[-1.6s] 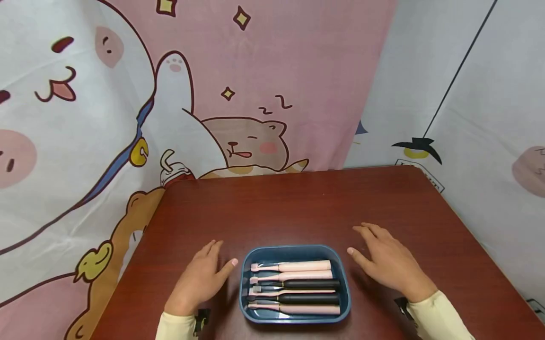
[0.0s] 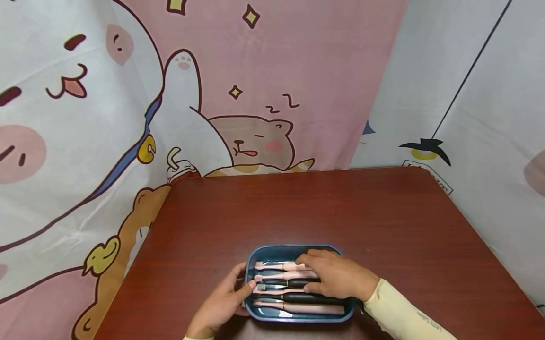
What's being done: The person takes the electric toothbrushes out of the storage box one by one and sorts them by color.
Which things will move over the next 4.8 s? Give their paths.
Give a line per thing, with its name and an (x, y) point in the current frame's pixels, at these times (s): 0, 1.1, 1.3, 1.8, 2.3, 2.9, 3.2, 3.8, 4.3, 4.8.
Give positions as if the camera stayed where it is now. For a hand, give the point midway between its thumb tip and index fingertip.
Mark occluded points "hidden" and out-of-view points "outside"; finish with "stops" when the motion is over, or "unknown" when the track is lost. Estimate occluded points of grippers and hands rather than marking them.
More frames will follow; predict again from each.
black electric toothbrush: (302, 298) (302, 298) (302, 298) (296, 296) (294, 296) (298, 297) (299, 299) (302, 294) (307, 265) (288, 217)
right hand: (306, 279) (301, 289) (300, 293) (303, 305) (302, 303) (303, 305) (305, 306) (307, 296) (306, 261) (295, 214)

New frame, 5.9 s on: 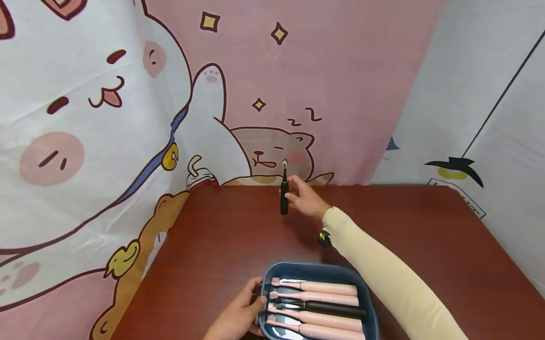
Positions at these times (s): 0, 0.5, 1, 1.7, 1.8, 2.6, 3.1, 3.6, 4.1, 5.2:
black electric toothbrush: (284, 193) (274, 194) stops
right hand: (290, 190) (279, 192) (277, 193) (277, 193) (276, 193) (280, 193) (289, 191) (287, 228) (298, 290) (312, 331)

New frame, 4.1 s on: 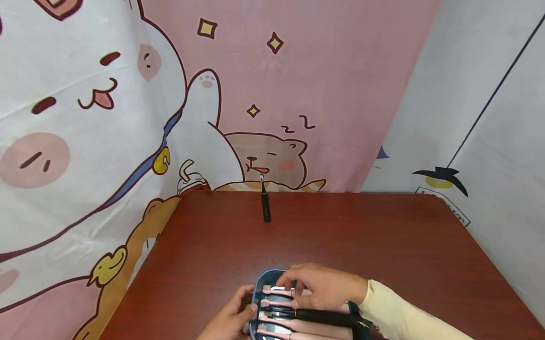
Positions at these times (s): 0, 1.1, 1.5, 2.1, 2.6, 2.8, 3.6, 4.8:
pink electric toothbrush: (308, 327) (308, 327) (308, 327) (308, 327) outside outside outside (315, 332)
right hand: (290, 296) (304, 338) outside outside outside outside outside (307, 322)

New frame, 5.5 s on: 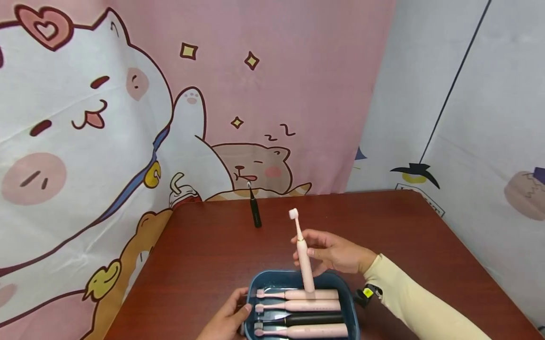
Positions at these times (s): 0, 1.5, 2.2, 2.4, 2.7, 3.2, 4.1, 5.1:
pink electric toothbrush: (303, 257) (329, 214) stops
right hand: (306, 248) (332, 207) (332, 211) (331, 211) (335, 211) (351, 205) (313, 262) (304, 323)

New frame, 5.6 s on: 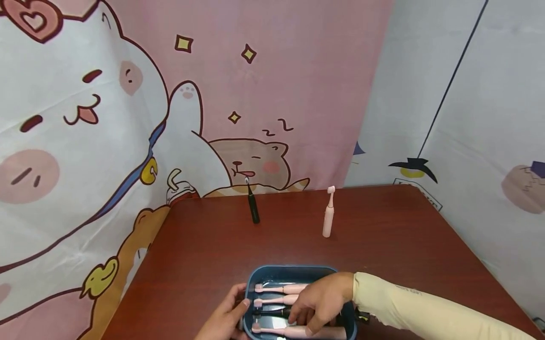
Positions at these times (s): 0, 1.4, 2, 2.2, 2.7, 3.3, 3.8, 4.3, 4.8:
pink electric toothbrush: (303, 332) (300, 320) (289, 281) (293, 268) (317, 230) (345, 214) (350, 210) (348, 212) (343, 214)
right hand: (303, 329) (303, 323) (290, 281) (294, 267) (321, 228) (349, 210) (355, 205) (353, 207) (347, 210)

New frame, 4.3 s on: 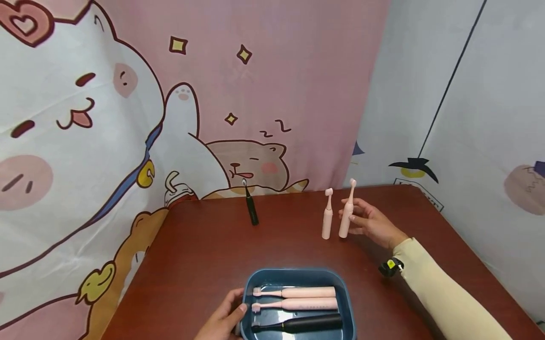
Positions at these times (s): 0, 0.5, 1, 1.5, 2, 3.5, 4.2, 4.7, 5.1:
right hand: (352, 208) (345, 212) (345, 212) (345, 213) (345, 214) (352, 216) (352, 221) (351, 226) (332, 245)

